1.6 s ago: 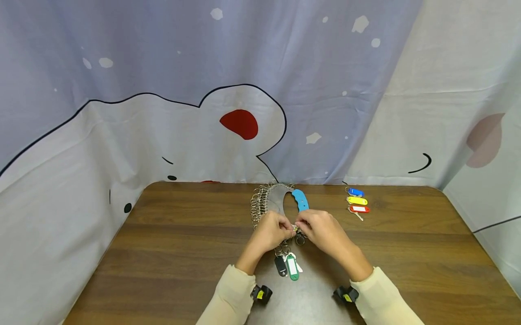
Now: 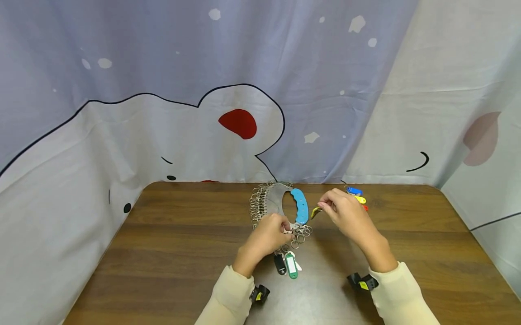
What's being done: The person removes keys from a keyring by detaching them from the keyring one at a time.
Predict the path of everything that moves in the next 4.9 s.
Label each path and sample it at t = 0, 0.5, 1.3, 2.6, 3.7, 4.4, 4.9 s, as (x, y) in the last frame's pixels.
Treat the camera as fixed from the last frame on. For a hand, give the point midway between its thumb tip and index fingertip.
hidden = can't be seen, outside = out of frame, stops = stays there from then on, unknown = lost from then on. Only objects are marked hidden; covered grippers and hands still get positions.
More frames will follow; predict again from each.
key with yellow tag: (316, 212) (334, 207) (368, 204) (359, 215) hidden (360, 220) (360, 220)
left hand: (288, 232) (273, 224) (247, 216) (248, 224) (259, 229) (268, 230) (271, 231)
right hand: (315, 205) (337, 200) (367, 198) (354, 207) (339, 210) (294, 231) (285, 245)

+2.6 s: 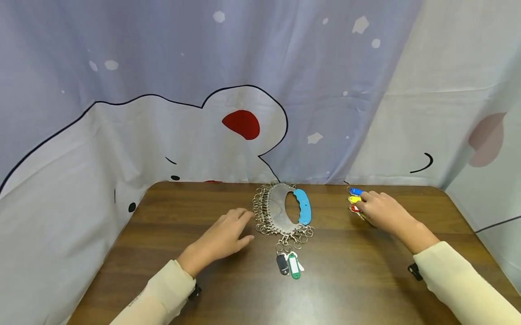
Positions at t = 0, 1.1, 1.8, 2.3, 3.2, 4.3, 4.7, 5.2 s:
key with green tag: (295, 265) (295, 265) (295, 265) (295, 265) (298, 264) (304, 242) stops
left hand: (251, 224) (262, 229) (271, 230) (273, 232) (279, 233) (289, 232) (290, 229) (289, 224)
right hand: (357, 208) (341, 211) (296, 231) (287, 245) (296, 246) (297, 227) stops

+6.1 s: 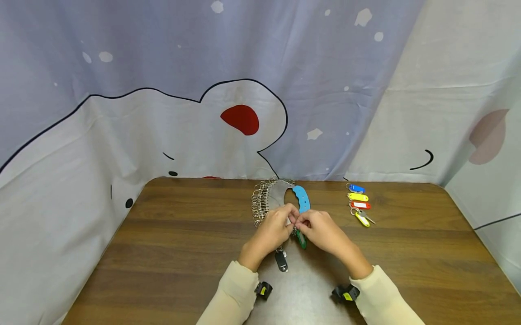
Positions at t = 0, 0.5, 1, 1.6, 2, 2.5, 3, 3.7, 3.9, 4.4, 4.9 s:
left hand: (292, 219) (290, 221) (291, 223) (289, 222) (286, 224) (284, 228) (283, 227) (283, 228) (282, 228) (284, 231) (287, 230)

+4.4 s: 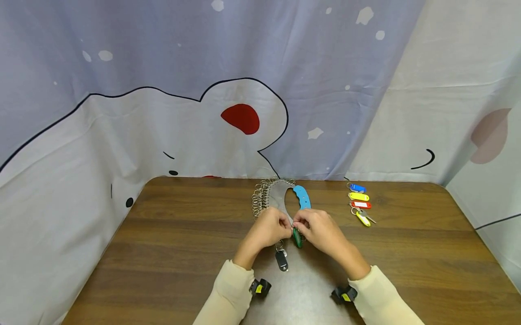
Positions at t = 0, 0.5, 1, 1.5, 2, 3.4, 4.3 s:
key with green tag: (297, 237) (299, 237) (297, 237) (297, 237) (297, 236) (312, 219) (331, 203)
left hand: (285, 230) (287, 229) (286, 227) (287, 228) (287, 228) (286, 242) (282, 212)
right hand: (290, 223) (290, 223) (290, 223) (290, 223) (290, 222) (307, 209) (331, 193)

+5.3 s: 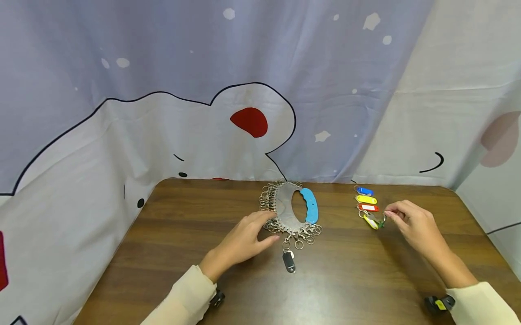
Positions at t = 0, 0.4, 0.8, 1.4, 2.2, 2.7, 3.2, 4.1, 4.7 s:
key with green tag: (383, 222) (394, 230) (382, 232) (373, 233) (377, 234) stops
key with black tag: (289, 261) (289, 261) (289, 261) (289, 261) (289, 261) (289, 261) (290, 263) (291, 246) (292, 235)
left hand: (275, 224) (271, 230) (273, 232) (268, 241) (274, 244) (274, 243) (277, 244) (284, 230) (286, 221)
right hand: (379, 212) (388, 221) (370, 226) (362, 227) (344, 226) (304, 238) (288, 249) (290, 233) (292, 225)

